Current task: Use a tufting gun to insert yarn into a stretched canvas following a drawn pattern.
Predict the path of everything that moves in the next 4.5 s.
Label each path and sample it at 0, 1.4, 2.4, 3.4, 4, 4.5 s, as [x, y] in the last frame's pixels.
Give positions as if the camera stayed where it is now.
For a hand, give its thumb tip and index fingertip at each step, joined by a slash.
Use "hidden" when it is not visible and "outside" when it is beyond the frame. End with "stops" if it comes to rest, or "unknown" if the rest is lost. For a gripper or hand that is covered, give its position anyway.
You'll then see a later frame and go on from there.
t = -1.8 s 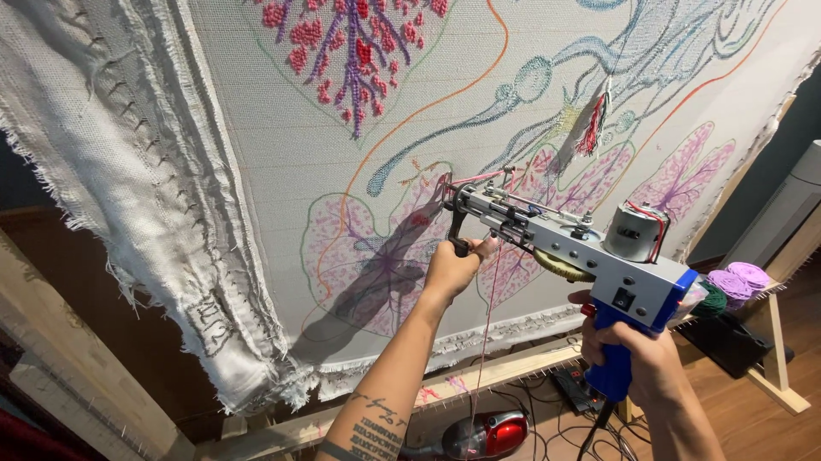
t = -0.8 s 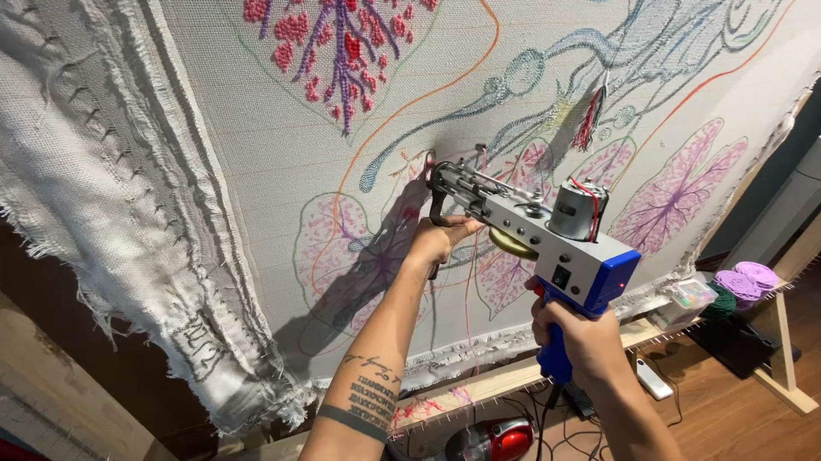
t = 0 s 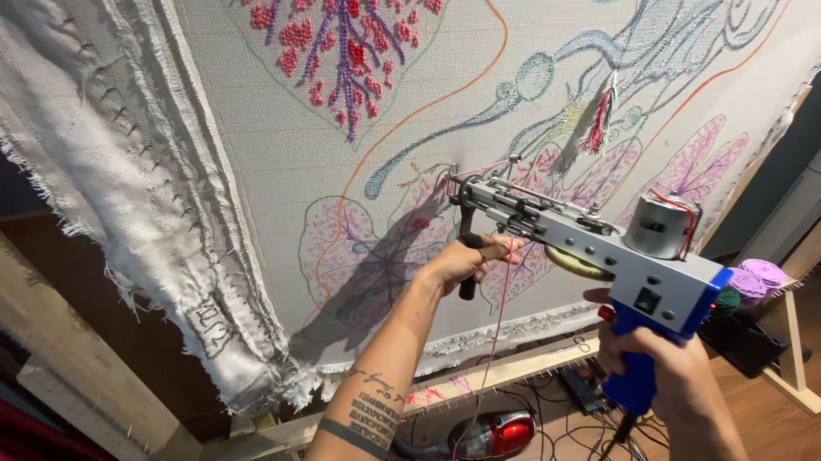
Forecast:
silver and blue tufting gun: [597, 252] [653, 284] [672, 307] [652, 314] [644, 315] [611, 330]
left hand: [509, 247]/[517, 243] [520, 260]/[510, 248] [463, 206]/[451, 201] [454, 209]/[453, 208] [467, 194]/[458, 188] [489, 330]/[485, 290]
right hand: [624, 344]/[591, 295] [680, 395]/[661, 332] [685, 412]/[652, 358] [680, 418]/[648, 369] [677, 424]/[661, 383] [671, 440]/[613, 383]

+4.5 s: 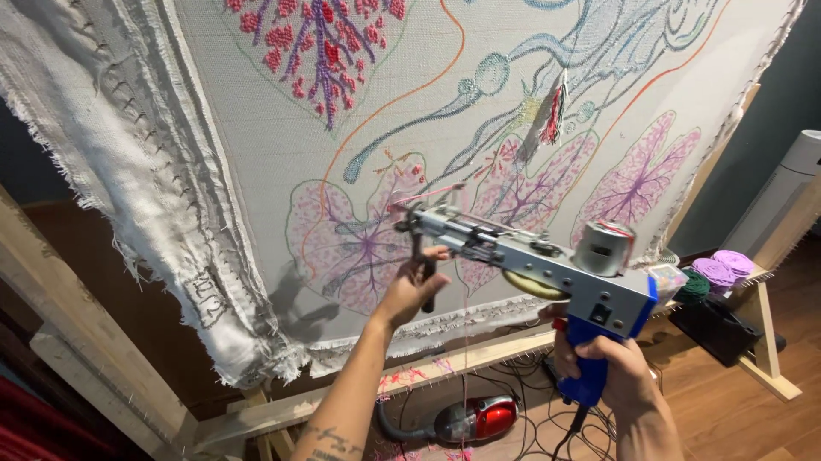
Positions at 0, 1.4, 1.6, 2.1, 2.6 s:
silver and blue tufting gun: [545, 271] [449, 295] [449, 297] [455, 302] [457, 303]
left hand: [446, 277]/[448, 249] [384, 336]/[391, 334] [381, 340]/[389, 335] [385, 350]/[397, 348] [384, 342]/[396, 350]
right hand: [584, 351]/[545, 313] [485, 323]/[490, 330] [485, 325]/[494, 331] [495, 329]/[501, 337] [496, 330]/[501, 338]

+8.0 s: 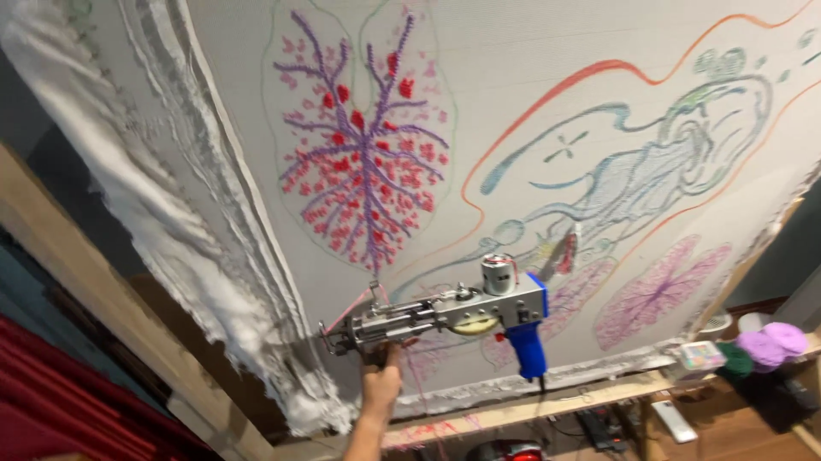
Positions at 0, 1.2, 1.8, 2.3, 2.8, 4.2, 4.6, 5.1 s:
silver and blue tufting gun: [459, 314] [461, 405] [495, 400] [505, 424] [523, 423] [556, 436] [564, 435] [585, 442]
left hand: [394, 350]/[398, 351] [395, 441]/[398, 435] [427, 434]/[428, 422] [443, 447]/[452, 447] [462, 434]/[474, 427] [485, 453]/[494, 444] [493, 450]/[503, 444] [508, 446]/[514, 447]

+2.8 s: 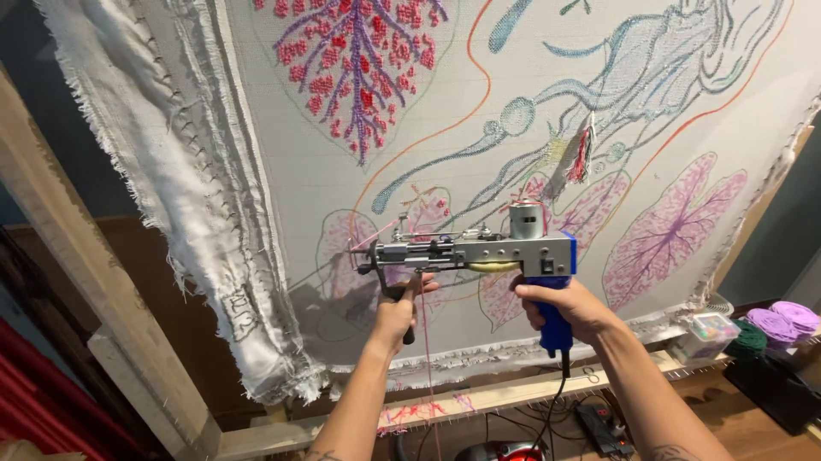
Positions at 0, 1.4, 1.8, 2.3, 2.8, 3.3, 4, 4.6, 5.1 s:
silver and blue tufting gun: [482, 254] [515, 261] [524, 266] [546, 277] [517, 294] [499, 292] [496, 290] [501, 291] [500, 304]
left hand: [417, 275]/[430, 277] [440, 285]/[450, 285] [449, 290]/[460, 290] [465, 295]/[471, 302] [459, 291]/[458, 304] [430, 293]/[424, 311] [431, 297]/[426, 305] [430, 295]/[427, 305] [425, 308]/[414, 330]
right hand: [521, 289]/[526, 296] [553, 312]/[546, 299] [558, 321]/[552, 306] [570, 332]/[568, 323] [544, 366]/[541, 343] [531, 367]/[523, 337] [528, 362]/[528, 352] [536, 362]/[531, 342] [535, 378]/[529, 350]

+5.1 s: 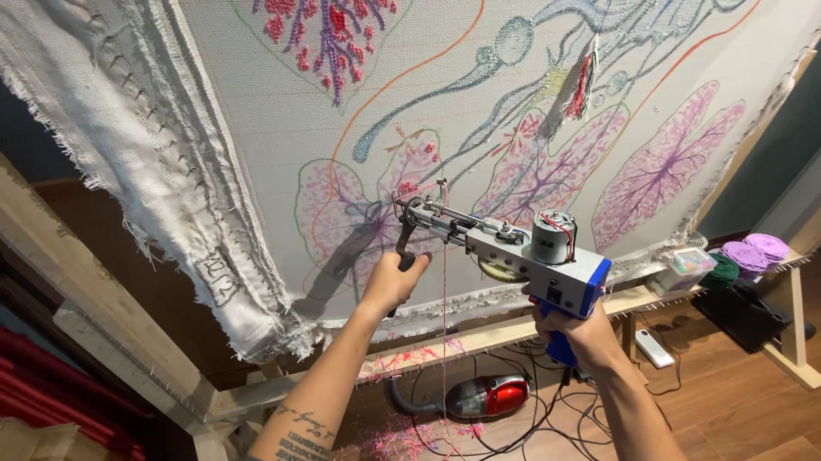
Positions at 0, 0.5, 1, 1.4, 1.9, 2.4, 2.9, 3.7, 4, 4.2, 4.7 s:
silver and blue tufting gun: [507, 254] [494, 244] [480, 238] [446, 231] [442, 223] [435, 215] [482, 228] [524, 233] [530, 228] [528, 230] [518, 238]
left hand: [425, 260]/[414, 284] [414, 250]/[400, 274] [407, 244]/[395, 265] [388, 233]/[379, 247] [382, 216]/[378, 234] [379, 211]/[378, 227] [425, 238]/[436, 229] [436, 253]/[446, 256] [443, 247]/[446, 252] [442, 244]/[455, 243] [431, 261]/[448, 260]
right hand: [544, 327]/[538, 299] [527, 318]/[524, 294] [510, 308]/[506, 291] [467, 284]/[471, 291] [454, 280]/[452, 270] [441, 274]/[441, 285] [503, 287]/[506, 260] [558, 313]/[545, 285] [558, 310]/[532, 262] [562, 309]/[534, 272] [556, 310]/[529, 286]

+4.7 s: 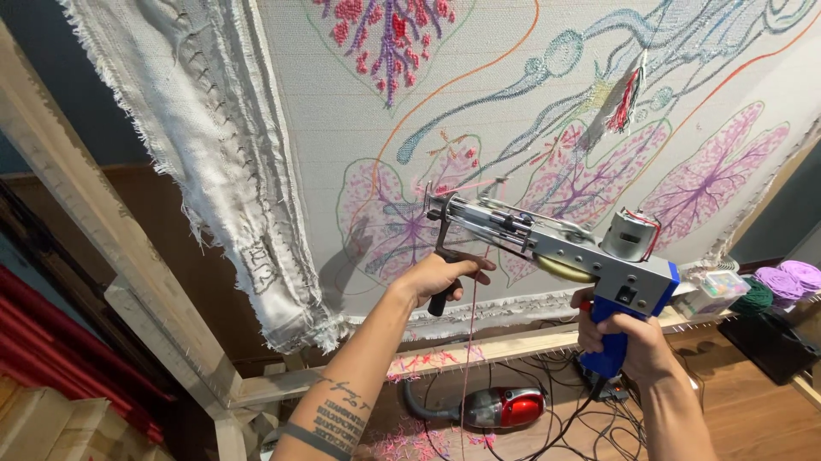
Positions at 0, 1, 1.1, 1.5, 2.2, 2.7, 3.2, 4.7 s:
silver and blue tufting gun: [564, 252] [562, 254] [562, 254] [549, 248] [522, 233] [488, 226] [486, 216] [593, 250]
left hand: [472, 270]/[489, 270] [471, 274]/[488, 274] [477, 270]/[490, 273] [482, 256]/[485, 267] [464, 235]/[468, 244] [452, 220]/[453, 226] [450, 214]/[451, 216] [439, 197]/[422, 210]
right hand: [602, 328]/[573, 302] [604, 329]/[571, 298] [602, 331]/[570, 297] [586, 320]/[560, 293] [542, 304]/[529, 277] [493, 292]/[486, 273] [489, 276]/[482, 260] [609, 333]/[586, 282]

